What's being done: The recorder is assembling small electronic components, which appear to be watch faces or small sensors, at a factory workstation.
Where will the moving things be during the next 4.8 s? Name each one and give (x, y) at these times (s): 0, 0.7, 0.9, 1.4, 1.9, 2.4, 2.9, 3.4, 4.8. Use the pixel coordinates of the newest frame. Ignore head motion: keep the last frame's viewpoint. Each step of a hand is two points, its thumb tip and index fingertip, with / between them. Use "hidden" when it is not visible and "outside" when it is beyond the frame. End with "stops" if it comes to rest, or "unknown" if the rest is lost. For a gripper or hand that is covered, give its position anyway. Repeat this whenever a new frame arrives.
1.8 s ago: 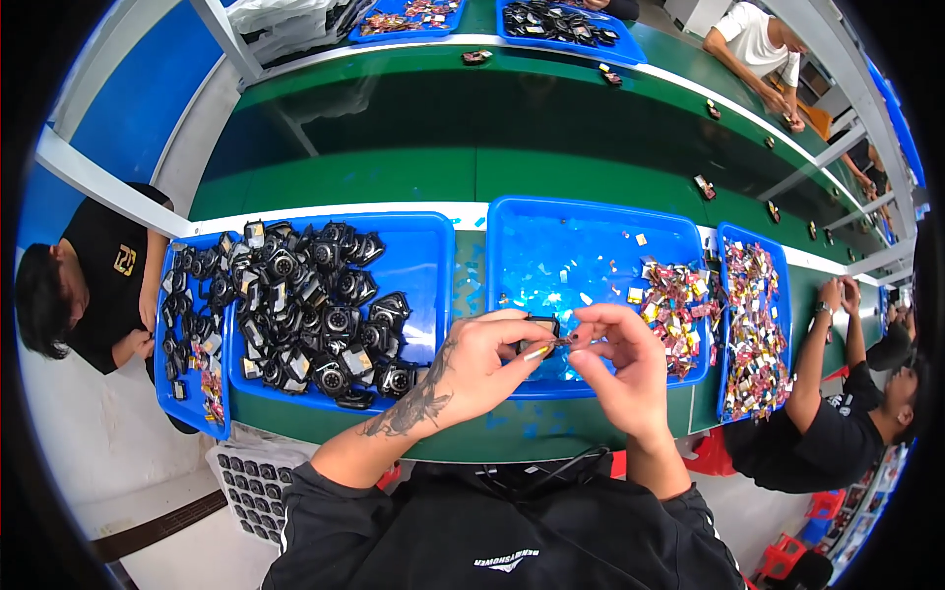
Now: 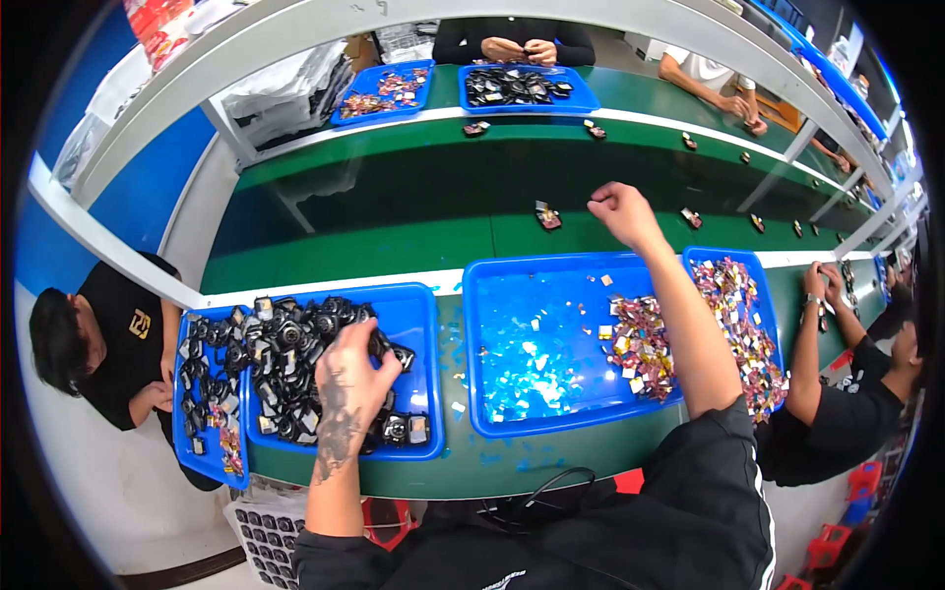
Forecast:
black watch case: hidden (483, 339) (478, 338) (485, 340) (484, 345) (529, 361) (515, 363) (510, 362) (524, 353)
red circuit board with battery: hidden hidden hidden hidden (614, 329) (559, 392) (541, 380) (536, 377) (528, 370)
left hand: (388, 355)/(374, 323) (486, 333)/(487, 322) (477, 332)/(479, 322) (486, 339)/(493, 325) (489, 349)/(489, 331) (545, 406)/(552, 380) (539, 394)/(539, 380) (533, 393)/(533, 377) (521, 377)/(517, 329)
right hand: (589, 211)/(594, 202) (632, 296)/(638, 293) (641, 298)/(641, 298) (642, 347)/(644, 332) (622, 332)/(625, 321) (567, 392)/(572, 378) (546, 376)/(553, 371) (541, 378)/(542, 366) (535, 374)/(536, 364)

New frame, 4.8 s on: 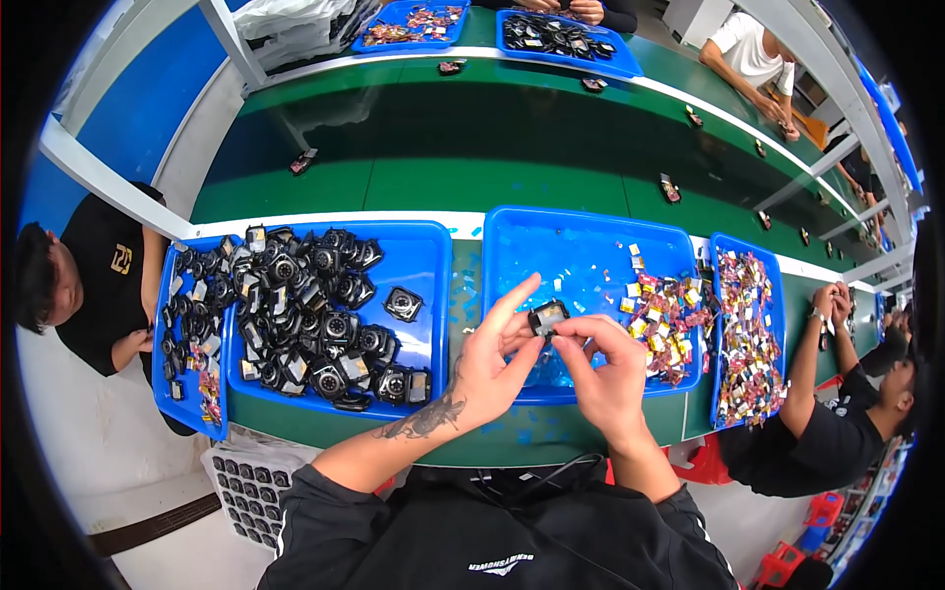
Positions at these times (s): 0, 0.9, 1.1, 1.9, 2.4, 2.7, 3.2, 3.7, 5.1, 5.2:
black watch case: (548, 317) (552, 320) (535, 297) (551, 335) (556, 322) (551, 327) (531, 322) (520, 325) (556, 324) (555, 324)
red circuit board with battery: (549, 336) (547, 332) (546, 331) (559, 357) (552, 349) stops
left hand: (541, 342)/(542, 289) (539, 345)/(544, 300) (529, 326)/(529, 282) (540, 355)/(546, 339) (542, 351)/(555, 328) (541, 352)/(554, 327) (540, 340)/(549, 306) (535, 338)/(534, 286) (535, 339)/(524, 300) (536, 339)/(524, 301)
right hand: (557, 341)/(560, 331) (548, 327)/(574, 318) (560, 344)/(574, 315) (580, 347)/(584, 340) (559, 347)/(578, 323) (557, 346)/(580, 317) (551, 346)/(571, 306) (559, 341)/(562, 330) (557, 342)/(572, 307) (557, 341)/(572, 305)

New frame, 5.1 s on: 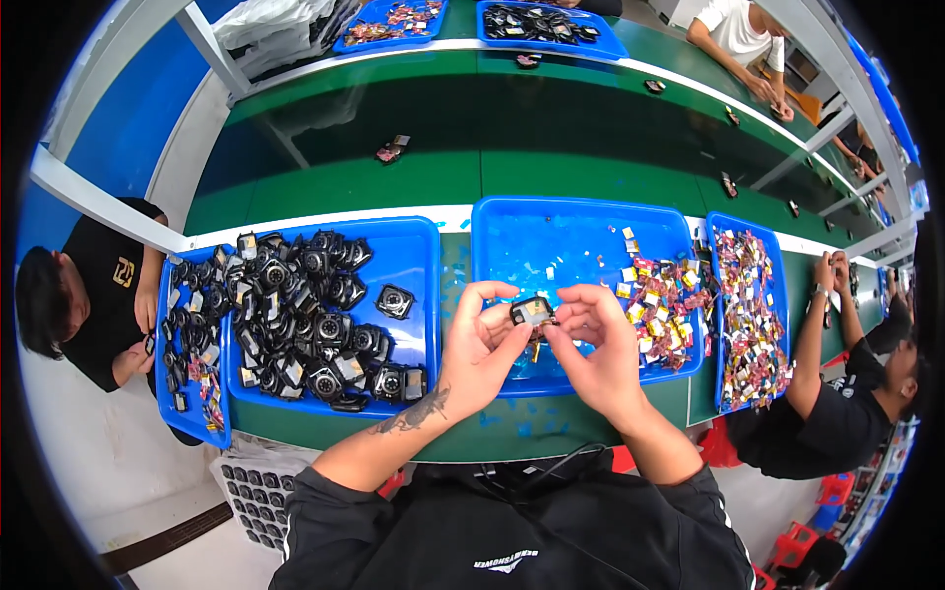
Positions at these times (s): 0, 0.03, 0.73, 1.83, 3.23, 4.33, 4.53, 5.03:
black watch case: (532, 311) (531, 311) (565, 157) (633, 166) stops
black watch case: (394, 301) (394, 301) hidden (491, 284) (516, 315) (499, 312) (508, 317) (507, 298)
red circuit board with battery: hidden hidden hidden hidden (564, 336) (547, 310) (547, 303) (517, 327)
left hand: (527, 328)/(513, 289) (528, 328)/(513, 290) (402, 323)/(414, 286) (491, 282)/(491, 268) (554, 350)/(553, 337) (540, 325)/(538, 316) (539, 318)/(540, 286) (515, 304)/(520, 276)
right hand: (550, 330)/(562, 294) (550, 329)/(562, 291) (561, 164)/(572, 146) (654, 266)/(659, 265) (567, 338)/(572, 324) (561, 311)/(554, 289) (560, 304)/(559, 290) (528, 334)/(526, 322)

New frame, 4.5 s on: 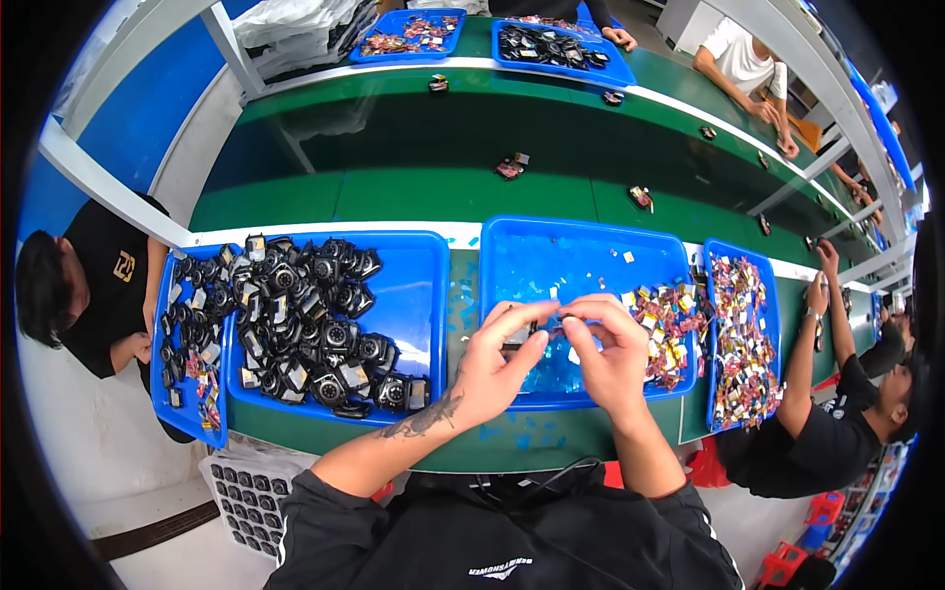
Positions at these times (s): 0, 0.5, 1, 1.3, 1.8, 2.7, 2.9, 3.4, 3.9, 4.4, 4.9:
black watch case: (517, 333) (516, 316) (513, 312) (531, 305) (539, 309) (527, 294) (525, 306) (535, 322) (530, 309) (522, 314) (551, 167)
red circuit board with battery: (554, 322) (524, 344) hidden hidden hidden (551, 335) (551, 339) (554, 346) (553, 322) (553, 339) hidden
left hand: (545, 336)/(547, 305) (522, 322)/(528, 294) (528, 326)/(540, 299) (532, 335)/(546, 296) (535, 341)/(550, 299) (511, 324)/(523, 286) (526, 341)/(543, 314) (540, 351)/(546, 333) (539, 346)/(549, 316) (533, 341)/(524, 278) (381, 369)/(378, 336)
right hand: (565, 324)/(565, 310) (533, 351)/(533, 338) (541, 329)/(546, 319) (547, 335)/(548, 326) (548, 333)/(550, 327) (553, 346)/(560, 331) (558, 351)/(559, 336) (569, 341)/(572, 330) (554, 339)/(571, 316) (553, 330)/(570, 301) (547, 181)/(557, 161)

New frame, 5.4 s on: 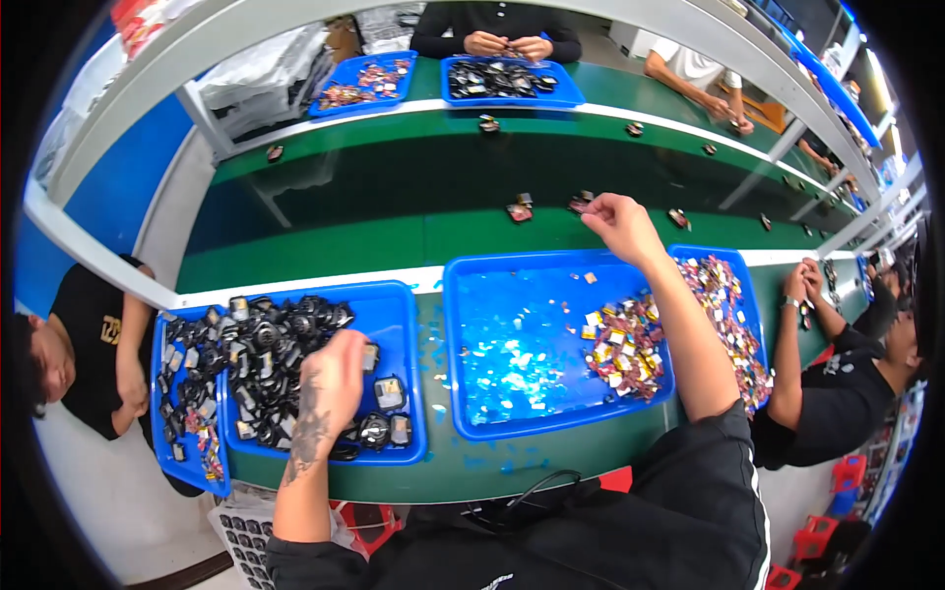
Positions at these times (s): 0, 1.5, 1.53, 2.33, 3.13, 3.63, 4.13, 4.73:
black watch case: (366, 357) (475, 347) (474, 344) (485, 351) (478, 330) (502, 347) (503, 350) (489, 339)
left hand: (358, 338)/(360, 344) (480, 350)/(476, 322) (480, 351)/(477, 321) (515, 387)/(509, 377) (485, 352)/(495, 316) (500, 371)/(508, 330) (501, 374)/(508, 333) (490, 359)/(492, 317)
right hand: (588, 221)/(592, 214) (580, 311)/(576, 297) (580, 311)/(576, 298) (523, 373)/(526, 364) (534, 367)/(530, 354) (508, 362)/(506, 354) (508, 365)/(509, 359) (511, 378)/(532, 349)

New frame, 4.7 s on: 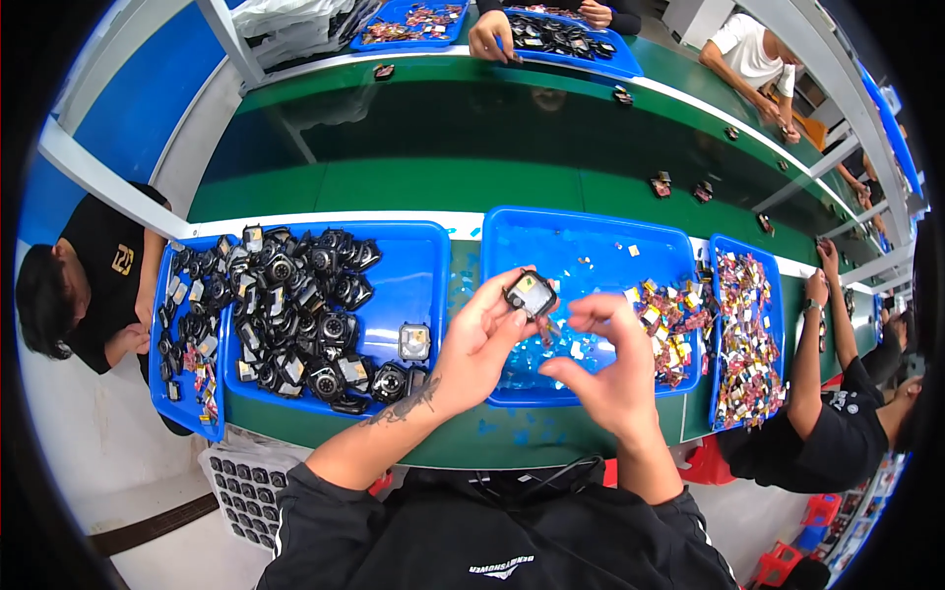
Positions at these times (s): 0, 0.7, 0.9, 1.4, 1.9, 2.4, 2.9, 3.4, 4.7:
black watch case: (530, 295) (534, 323) (536, 334) (543, 332) (541, 330) (542, 332) (549, 283) (567, 178) (607, 184)
black watch case: (415, 342) (415, 342) (415, 342) (415, 342) (415, 342) (415, 342) (415, 342) hidden (502, 274)
red circuit board with battery: (543, 330) (555, 356) (552, 362) (546, 354) (543, 357) (546, 359) (557, 312) hidden hidden
left hand: (529, 318)/(535, 272) (533, 354)/(551, 334) (539, 357)/(551, 346) (539, 348)/(561, 317) (539, 347)/(562, 311) (542, 347)/(561, 309) (514, 314)/(516, 267) unknown
right hand: (551, 342)/(578, 313) (570, 350)/(573, 344) (572, 354)/(576, 345) (562, 338)/(577, 311) (559, 341)/(576, 306) (553, 340)/(573, 300) (565, 287)/(576, 244) (574, 178)/(579, 154) (521, 273)/(516, 248)

